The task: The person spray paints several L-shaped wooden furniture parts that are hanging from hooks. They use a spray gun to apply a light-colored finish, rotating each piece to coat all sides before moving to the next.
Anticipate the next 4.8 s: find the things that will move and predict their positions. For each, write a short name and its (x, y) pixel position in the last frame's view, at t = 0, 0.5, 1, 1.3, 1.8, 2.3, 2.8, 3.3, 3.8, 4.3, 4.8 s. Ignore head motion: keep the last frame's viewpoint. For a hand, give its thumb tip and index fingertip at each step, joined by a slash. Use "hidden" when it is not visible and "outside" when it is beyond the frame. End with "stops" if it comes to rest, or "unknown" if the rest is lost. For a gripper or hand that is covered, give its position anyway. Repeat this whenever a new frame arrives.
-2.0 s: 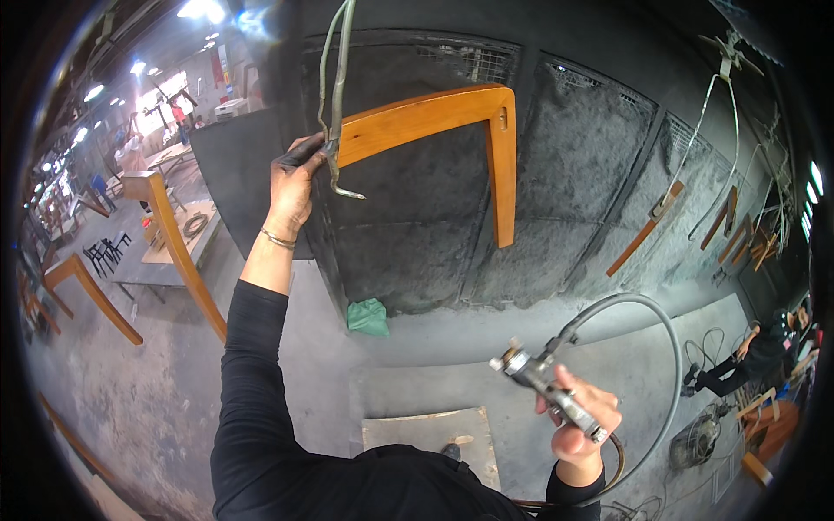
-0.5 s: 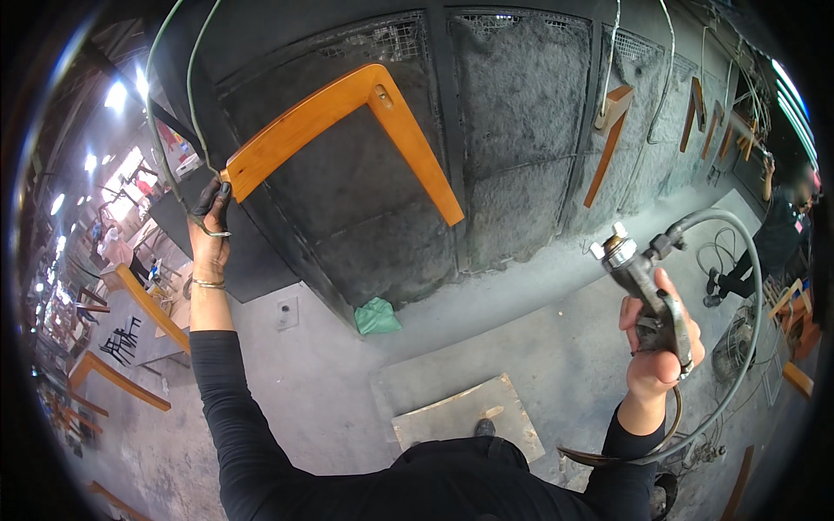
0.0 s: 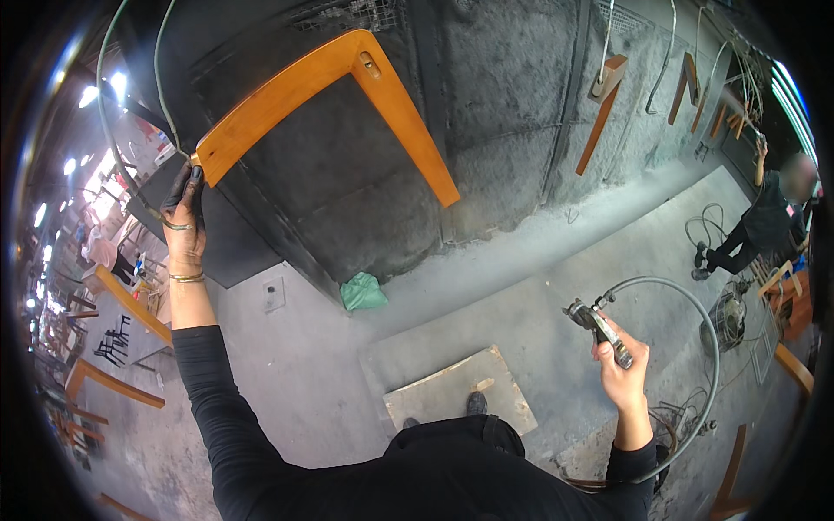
metal spray gun with hose: (599, 331) (591, 362) (638, 416) (602, 479) (465, 431) (461, 415) (441, 412) (366, 429) (379, 435) (417, 431) (435, 427)
L-shaped wooden part: (334, 61) (342, 62) (346, 64) (344, 65) (329, 96) (317, 98) (380, 59) stops
left hand: (193, 180)/(191, 164) (198, 179)/(196, 163) (196, 186)/(201, 171) (188, 193)/(195, 180) (201, 212)/(205, 196) (217, 199)/(227, 179) (305, 332)/(315, 338) (319, 362)/(324, 370) (321, 379)/(326, 384) (346, 380)/(352, 395) (365, 399)/(368, 395)
right hand: (598, 343)/(602, 318) (593, 401)/(596, 344) outside/(662, 382) outside/(633, 446) (425, 464)/(490, 415) (421, 444)/(475, 392) (426, 423)/(441, 400) (359, 441)/(362, 418) (370, 446)/(370, 424) (408, 444)/(404, 423) (429, 441)/(423, 424)

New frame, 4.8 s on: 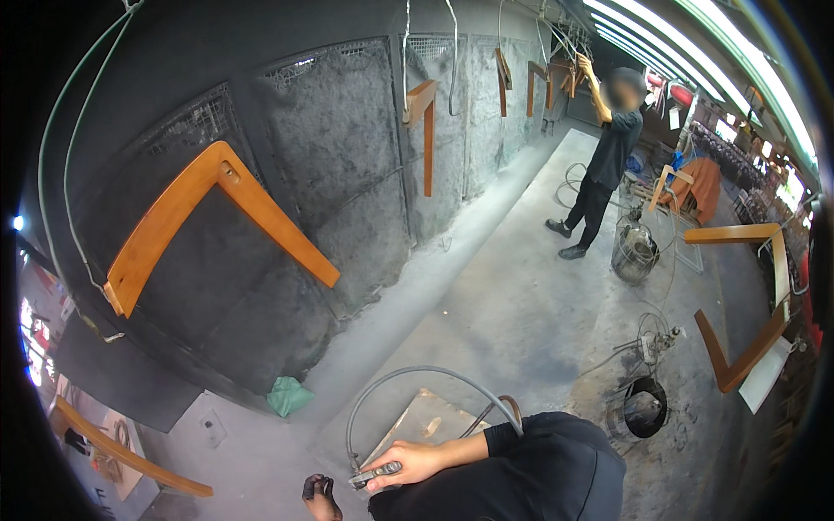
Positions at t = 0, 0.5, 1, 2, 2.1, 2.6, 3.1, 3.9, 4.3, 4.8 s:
metal spray gun with hose: (374, 474) (380, 478) (393, 467) (376, 492) (375, 490) (377, 481) (367, 484) (382, 478) (374, 486) (365, 486)
left hand: (318, 479)/(319, 475) (307, 491)/(311, 485) (326, 481)/(329, 477) (334, 497)/(334, 496) (334, 496)/(334, 496) (333, 497)/(340, 494) (319, 496)/(320, 489) (310, 501)/(320, 497) (322, 504)/(312, 494) (331, 506)/(333, 500)
right hand: (373, 487)/(364, 476) (381, 490)/(371, 479) (399, 475)/(384, 464) (380, 485)/(392, 491) (380, 484)/(392, 490) (383, 475)/(394, 481) (374, 478)/(386, 484) (389, 476)/(397, 480) (381, 479)/(393, 485) (373, 480)/(385, 485)

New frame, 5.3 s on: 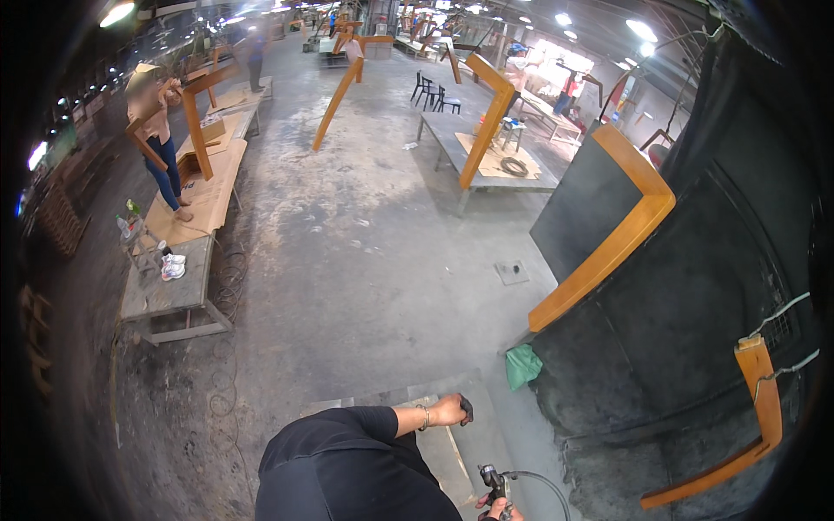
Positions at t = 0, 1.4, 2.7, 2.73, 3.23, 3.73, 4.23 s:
left hand: (460, 415)/(464, 421) (457, 401)/(463, 406) (462, 399)/(468, 401) (462, 398)/(468, 400) (475, 392)/(474, 398) (475, 392)/(465, 401) (473, 394)/(470, 393)

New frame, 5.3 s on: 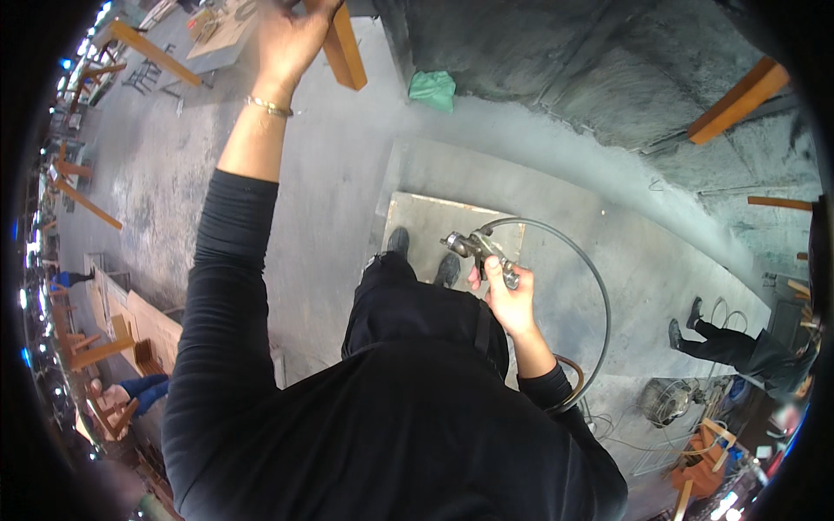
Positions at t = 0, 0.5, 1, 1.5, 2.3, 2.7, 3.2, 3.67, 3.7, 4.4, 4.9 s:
metal spray gun with hose: (480, 253) (476, 250) (462, 216) (502, 203) (697, 120) (456, 54) (737, 167) hidden hidden hidden hidden
L-shaped wooden part: (341, 46) (354, 37) outside hidden outside outside hidden outside outside outside outside
left hand: outside outside outside outside outside outside outside (215, 10)/outside (214, 10)/outside (202, 8)/outside (207, 1)/outside
right hand: (487, 256)/(475, 270) (483, 257)/(470, 272) (472, 219)/(454, 240) (515, 209)/(493, 220) (701, 224)/(729, 113) (423, 192)/(550, 24) (751, 279)/(765, 164) unknown

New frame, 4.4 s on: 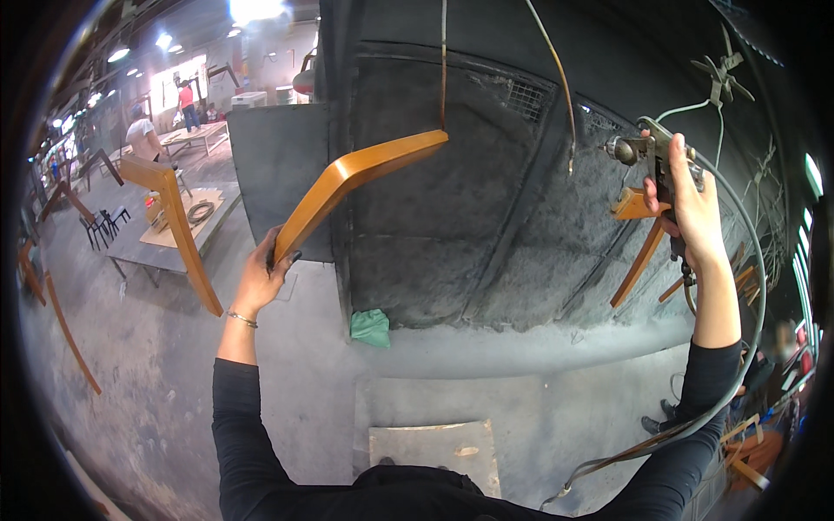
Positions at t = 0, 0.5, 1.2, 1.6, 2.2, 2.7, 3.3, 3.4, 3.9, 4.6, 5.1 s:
metal spray gun with hose: (654, 159) (724, 225) (656, 386) (642, 391) (621, 420) (608, 407) (626, 409) (595, 411) (588, 428) (668, 385) (658, 413)
L-shaped wooden part: (340, 176) (345, 175) (353, 157) (358, 158) (354, 157) (363, 153) (371, 156) (375, 156) (406, 160) (460, 167) (503, 163)
left hand: (289, 257)/(286, 227) (296, 253)/(295, 223) (349, 265)/(349, 239) (352, 263)/(353, 238) (353, 266)/(351, 241) (336, 237)/(352, 232) (359, 239)/(371, 236) (363, 240)/(378, 236) (397, 246)/(406, 244) (446, 248)/(432, 218) (490, 240)/(480, 206)
right hand: (676, 131)/(647, 146) (795, 221)/(710, 161) (698, 428)/(675, 351) (671, 441)/(653, 374) (648, 466)/(638, 405) (640, 447)/(616, 393) (654, 435)/(622, 396) (619, 429)/(591, 401) (599, 442)/(581, 422) (688, 424)/(671, 369) (665, 447)/(659, 403)

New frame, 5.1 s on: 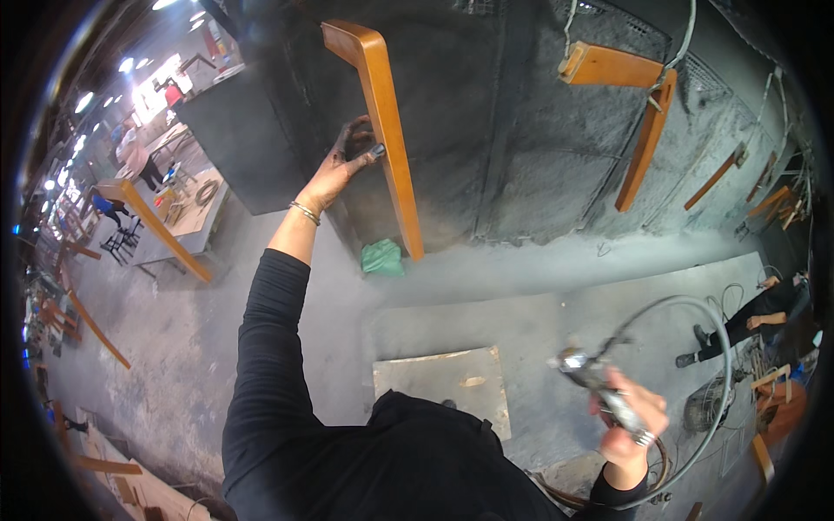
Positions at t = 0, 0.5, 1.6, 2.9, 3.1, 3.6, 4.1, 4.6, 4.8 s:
metal spray gun with hose: (602, 391) (650, 398) (488, 408) (511, 426) (515, 456) (521, 428) (528, 413) (520, 416) (565, 404)
L-shaped wooden part: (375, 68) (449, 50) (405, 55) (388, 88) (394, 78) (391, 73) (389, 67) (379, 59) (368, 61)
left hand: (375, 155)/(369, 120) (455, 151)/(465, 131) (418, 133)/(413, 117) (200, 141)/(205, 130) (205, 142)/(210, 131) (210, 134)/(216, 123) (208, 133)/(214, 124) (204, 139)/(206, 131) (200, 165)/(201, 158)
right hand: (597, 452)/(612, 372) (642, 486)/(680, 371) (444, 517)/(541, 366) outside/(549, 397) outside/(541, 440) (485, 506)/(547, 411) (514, 457)/(545, 401) (506, 447)/(538, 401) (554, 493)/(578, 393)

